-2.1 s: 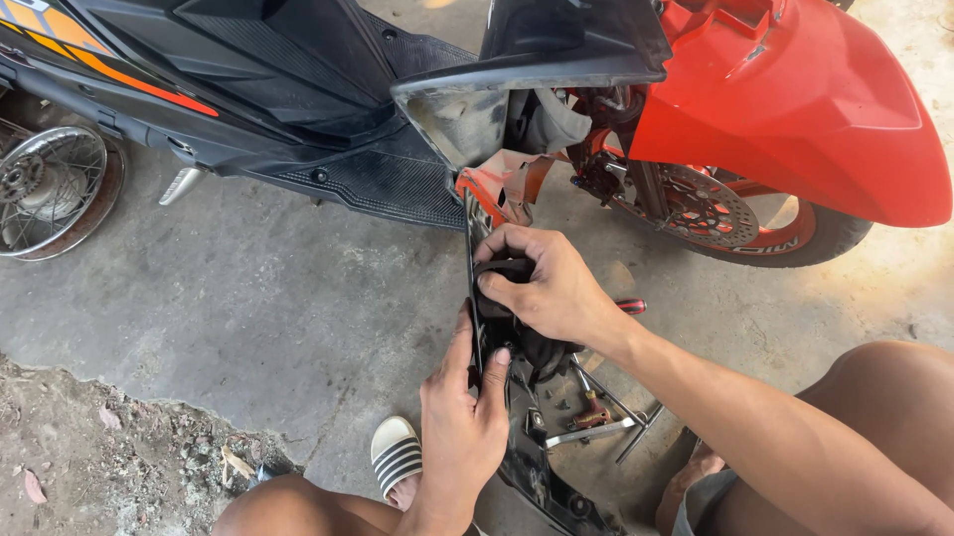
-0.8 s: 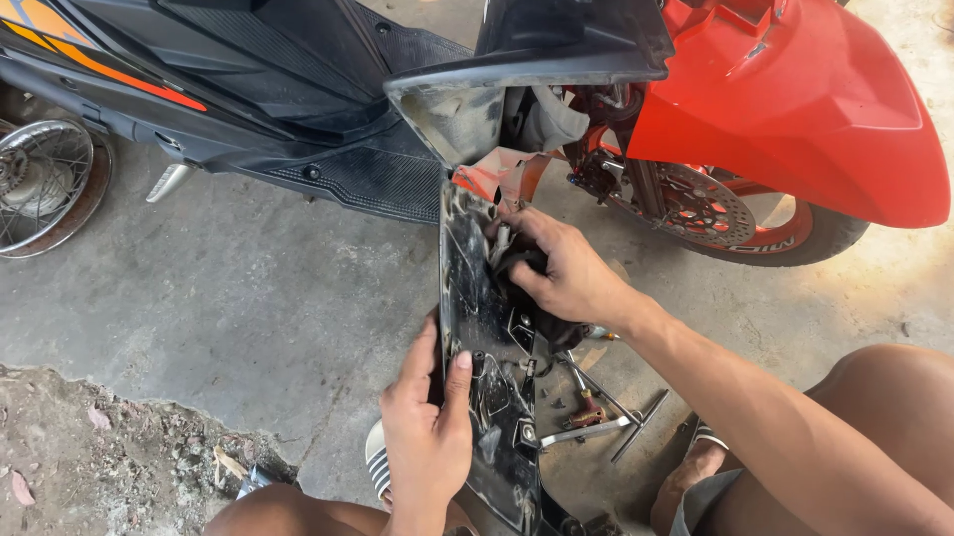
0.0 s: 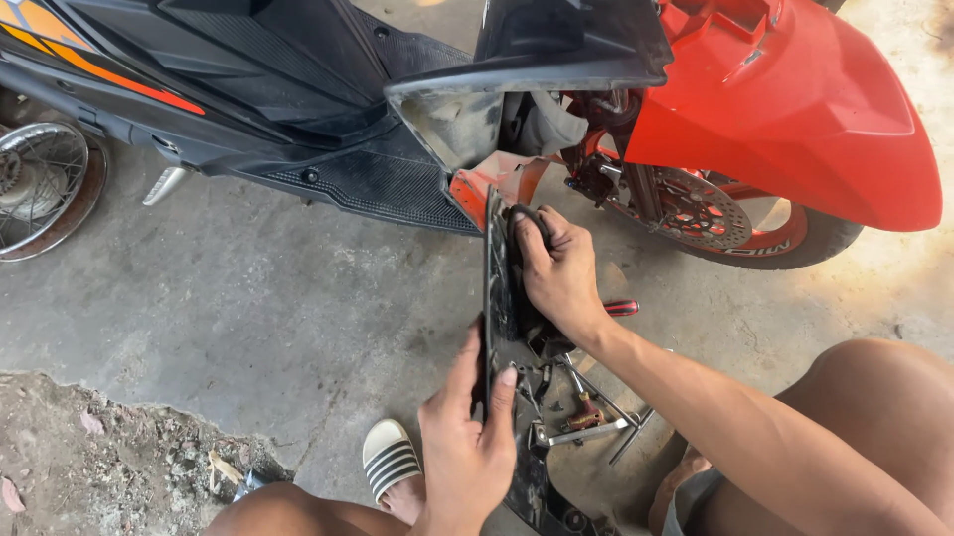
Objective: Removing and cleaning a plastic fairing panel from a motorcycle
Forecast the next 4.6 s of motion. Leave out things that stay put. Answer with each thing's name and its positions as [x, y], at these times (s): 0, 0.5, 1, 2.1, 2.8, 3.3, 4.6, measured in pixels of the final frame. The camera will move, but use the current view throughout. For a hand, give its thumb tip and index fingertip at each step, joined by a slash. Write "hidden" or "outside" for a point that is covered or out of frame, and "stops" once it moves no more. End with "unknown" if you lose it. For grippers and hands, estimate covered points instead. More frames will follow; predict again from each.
black plastic fairing panel: [510, 357] [496, 357] [487, 354] [483, 351] [476, 344] [466, 349] [479, 357]
dark cleaning cloth: [531, 283] [529, 305] [574, 293] [549, 297] [559, 287] [533, 302] [543, 240]
left hand: [505, 380]/[480, 324] [478, 364]/[454, 311] [450, 373]/[432, 320] [454, 365]/[433, 309] [437, 348]/[422, 295] [440, 345]/[422, 291] [439, 347]/[431, 302]
right hand: [519, 227]/[518, 246] [500, 247]/[489, 232] [527, 241]/[507, 237] [524, 203]/[504, 233] [554, 178]/[528, 220] [502, 277]/[494, 245] [571, 194]/[564, 173]

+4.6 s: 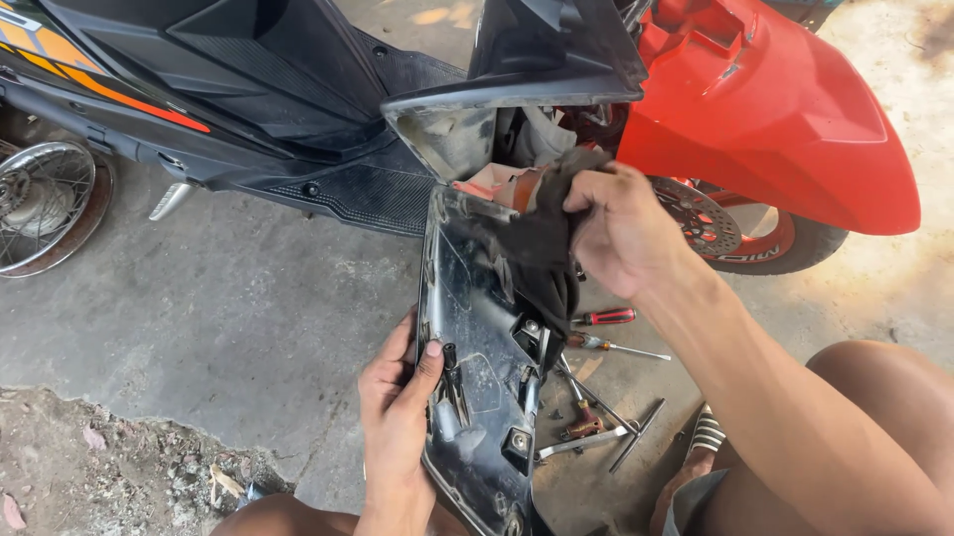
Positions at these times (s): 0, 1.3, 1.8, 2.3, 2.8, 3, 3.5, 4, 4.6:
black plastic fairing panel: [480, 360] [493, 359] [491, 358] [501, 365] [503, 367] [504, 361] [509, 367] [522, 380] [521, 385]
dark cleaning cloth: [540, 246] [557, 252] [550, 317] [544, 329] [550, 328] [548, 317] [540, 307] [526, 310] [531, 322]
left hand: [441, 350]/[432, 307] [448, 358]/[439, 311] [461, 354]/[447, 301] [489, 368]/[466, 313] [490, 369]/[466, 317] [490, 362]/[466, 304] [488, 363]/[469, 312] [473, 323]/[465, 324] [463, 327]/[434, 279]
right hand: [566, 201]/[559, 182] [552, 224]/[552, 204] [531, 277]/[535, 280] [528, 301]/[526, 294] [532, 297]/[530, 293] [531, 272]/[540, 277] [523, 269]/[536, 248] [509, 299]/[509, 261] [519, 318]/[515, 303]

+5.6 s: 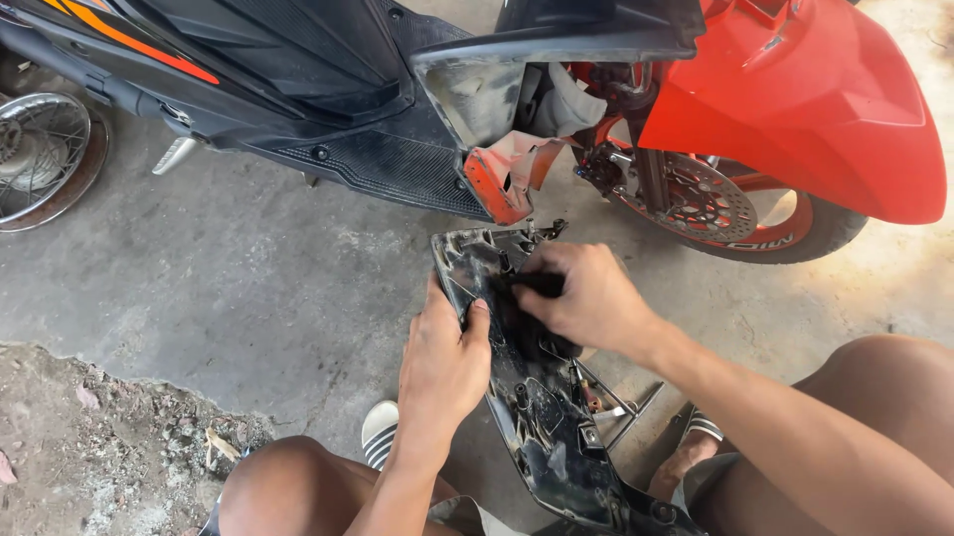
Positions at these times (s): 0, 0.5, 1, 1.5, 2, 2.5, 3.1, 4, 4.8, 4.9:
dark cleaning cloth: [540, 305] [532, 328] [519, 316] [524, 328] [522, 321] [521, 317] [532, 328] [540, 340] [569, 331] [562, 336]
left hand: [488, 308]/[459, 266] [489, 327]/[455, 272] [480, 320]/[448, 269] [475, 321]/[446, 278] [477, 325]/[450, 275] [484, 329]/[464, 280] [492, 337]/[457, 280] [499, 345]/[460, 295] stops
right hand: [523, 298]/[528, 280] [522, 315]/[535, 307] [510, 293]/[530, 290] [504, 331]/[525, 318] [515, 314]/[526, 298] [509, 289]/[528, 287] [519, 318]/[509, 272] [525, 293]/[504, 280] [547, 284]/[525, 275] [540, 292]/[524, 280]

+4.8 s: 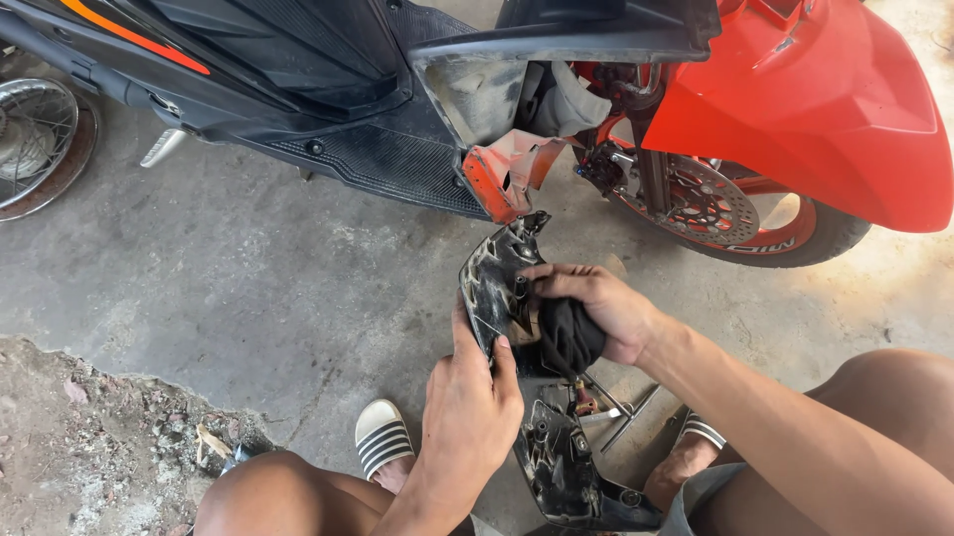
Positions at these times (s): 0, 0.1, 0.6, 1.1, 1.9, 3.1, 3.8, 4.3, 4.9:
black plastic fairing panel: [534, 387] [534, 388] [536, 388] [530, 369] [529, 374] [512, 356] [521, 369] [525, 365] [516, 371]
dark cleaning cloth: [566, 333] [559, 338] [552, 326] [542, 313] [560, 327] [570, 281] [614, 340] [618, 301] [615, 330]
left hand: [497, 348]/[462, 296] [498, 346]/[460, 297] [501, 347]/[462, 296] [520, 359]/[491, 294] [510, 350]/[482, 294] [481, 336]/[471, 307] [477, 320]/[479, 312] [476, 320]/[480, 317] [467, 319]/[469, 310]
right hand: [545, 285]/[522, 276] [537, 293]/[521, 281] [540, 277]/[521, 273] [539, 323]/[543, 308] [543, 285]/[538, 280] [563, 244]/[552, 225] [576, 303]/[544, 318] [580, 283]/[554, 279] [569, 289]/[544, 286]

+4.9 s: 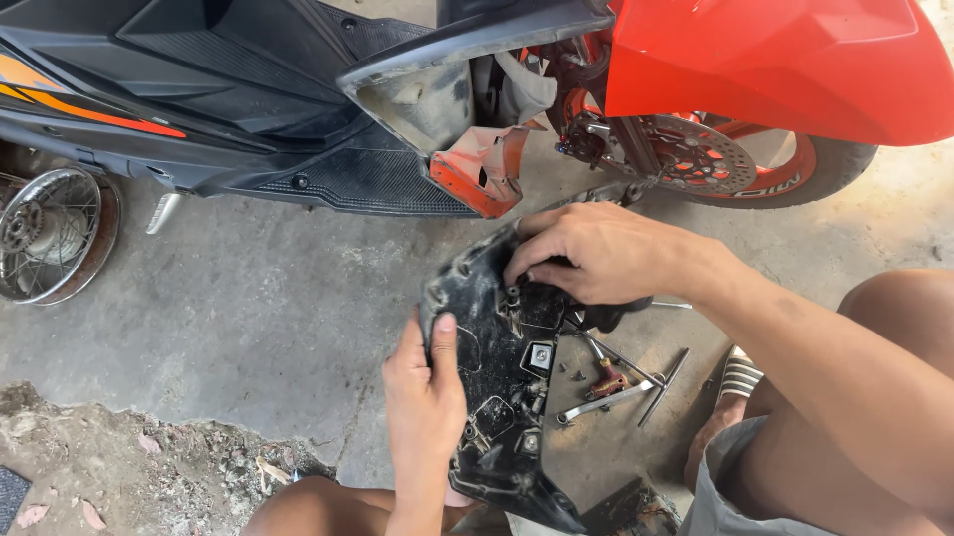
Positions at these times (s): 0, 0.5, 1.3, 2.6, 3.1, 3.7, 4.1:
black plastic fairing panel: [504, 365] [508, 375] [511, 385] [514, 389] [508, 381] [479, 336] [480, 328]
dark cleaning cloth: [596, 310] [596, 303] [611, 313] [628, 313] [620, 317] [631, 214] [620, 290]
left hand: [445, 322]/[451, 312] [474, 327]/[473, 310] [481, 329]/[477, 311] [478, 329]/[477, 308] [468, 326]/[469, 304] [370, 303]/[393, 297] [365, 303]/[390, 330]
right hand: [543, 275]/[518, 277] [549, 298]/[512, 222] [538, 321]/[536, 275] [531, 334]/[526, 279] [516, 322]/[506, 277] [612, 124]/[595, 128] [576, 245]/[589, 240]

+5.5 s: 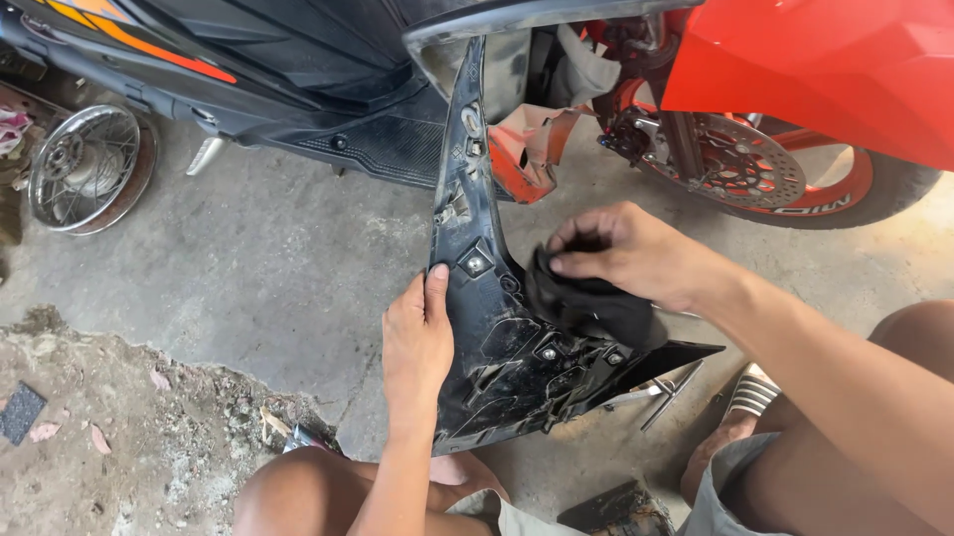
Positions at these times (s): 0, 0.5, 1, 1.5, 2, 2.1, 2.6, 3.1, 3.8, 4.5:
black plastic fairing panel: [504, 331] [494, 325] [504, 332] [509, 336] [517, 337] [518, 338] [541, 356] [540, 359] [535, 339] [532, 343]
dark cleaning cloth: [589, 305] [534, 301] [533, 293] [532, 293] [542, 294] [537, 288] [514, 298] [524, 308] [599, 331] [569, 328]
left hand: [441, 269]/[444, 282] [449, 279]/[448, 295] [454, 282]/[449, 297] [466, 288]/[458, 299] [475, 295]/[465, 303] [478, 296]/[469, 300] [504, 316]/[503, 317] [508, 325]/[496, 312] [488, 307]/[491, 315] [493, 314]/[491, 319]
right hand: [550, 273]/[548, 265] [512, 298]/[522, 273] [520, 293]/[537, 280] [509, 288]/[545, 293] [515, 300]/[545, 294] [525, 297]/[545, 279] [520, 297]/[528, 287] [528, 308]/[534, 296] [546, 293]/[551, 262] [530, 304]/[541, 302]

